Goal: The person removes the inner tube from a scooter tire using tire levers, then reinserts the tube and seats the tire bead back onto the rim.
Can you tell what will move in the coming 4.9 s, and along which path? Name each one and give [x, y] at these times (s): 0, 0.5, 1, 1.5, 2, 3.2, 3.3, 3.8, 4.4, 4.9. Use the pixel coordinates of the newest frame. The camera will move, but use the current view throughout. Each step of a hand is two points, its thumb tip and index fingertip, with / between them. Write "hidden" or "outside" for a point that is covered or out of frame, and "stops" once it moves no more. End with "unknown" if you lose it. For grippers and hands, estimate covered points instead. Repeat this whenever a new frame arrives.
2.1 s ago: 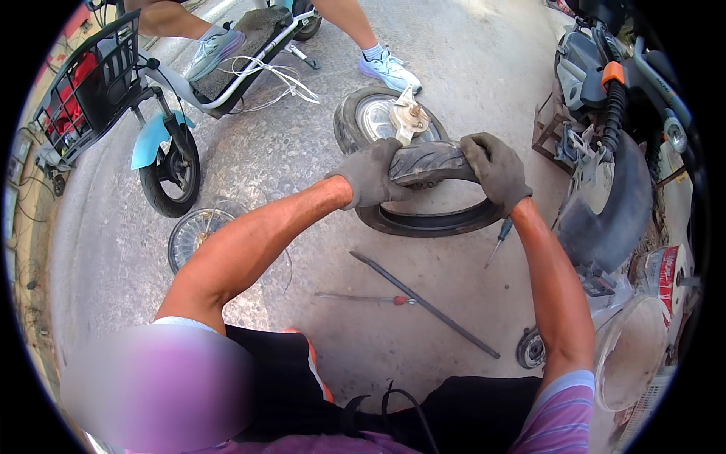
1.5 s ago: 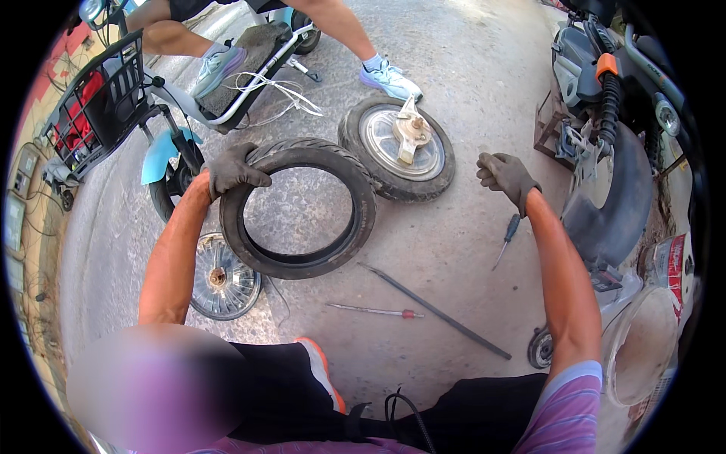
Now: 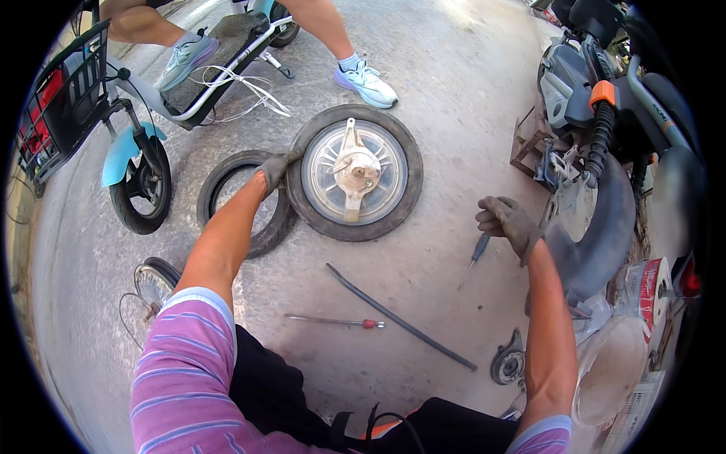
scooter hub-motor wheel with worn tire: [354, 173] [355, 175] [360, 206] [391, 173] [424, 166] [383, 227] [383, 226] [380, 206] [375, 211] [349, 209]
left hand: [303, 150]/[303, 162] [315, 150]/[314, 165] [337, 188]/[342, 202] [358, 130]/[358, 154] [400, 121]/[381, 86] [353, 224]/[355, 173] [366, 221]/[376, 164] [353, 198]/[354, 148] [312, 211]/[308, 170] [329, 201]/[332, 144]
right hand: [486, 198]/[480, 206] [474, 184]/[469, 193] [356, 264]/[375, 203] [403, 185]/[432, 140] [451, 164]/[473, 134] [404, 237]/[409, 180] [404, 228]/[409, 172] [439, 255]/[449, 218] [439, 232]/[447, 192] [370, 209]/[375, 152]

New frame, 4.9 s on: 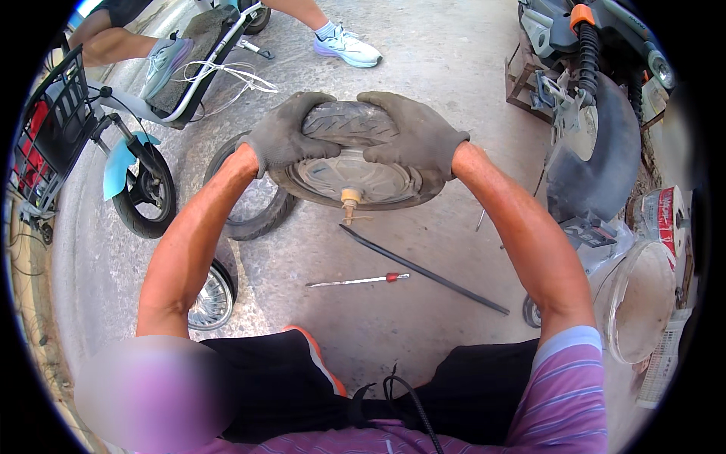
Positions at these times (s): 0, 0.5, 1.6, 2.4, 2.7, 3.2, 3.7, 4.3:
scooter hub-motor wheel with worn tire: [354, 158] [352, 159] [375, 153] [374, 151] [375, 152] stops
left hand: [332, 153]/[326, 99] [322, 159]/[311, 109] [366, 145]/[349, 100] [368, 137]/[341, 100] [370, 140]/[338, 99] stops
right hand: [374, 153]/[369, 99] [416, 192]/[420, 155] [427, 133]/[450, 150] [421, 119]/[418, 129] [417, 124]/[417, 138] [419, 125]/[412, 144] [417, 140]/[413, 156] [418, 131]/[415, 148]

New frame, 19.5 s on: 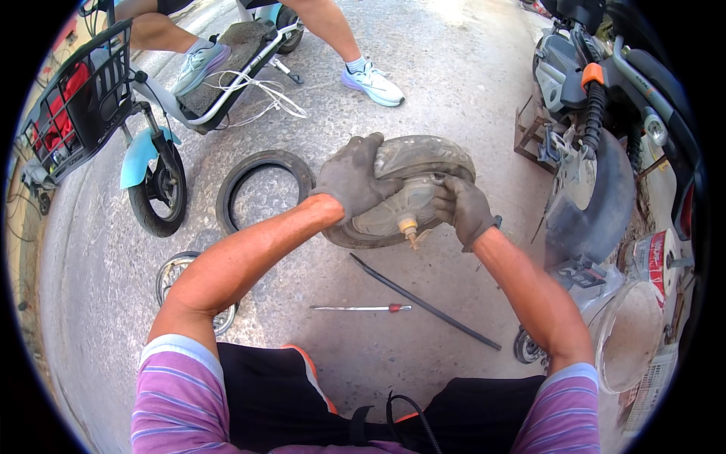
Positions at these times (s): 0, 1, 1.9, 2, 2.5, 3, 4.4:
scooter hub-motor wheel with worn tire: [399, 193] [397, 191] [400, 193] [398, 194] [396, 193] [390, 194] [412, 204]
left hand: [399, 186]/[376, 139] [393, 182]/[371, 137] [393, 182]/[371, 137] [392, 183]/[370, 138] [393, 183]/[369, 138] [371, 194]/[352, 146] [388, 205]/[394, 148]
right hand: [446, 173]/[441, 182] [437, 232]/[437, 236] [438, 190]/[439, 187] [434, 187]/[436, 185] [448, 192]/[449, 193] [457, 196]/[472, 171] [454, 205]/[460, 162]

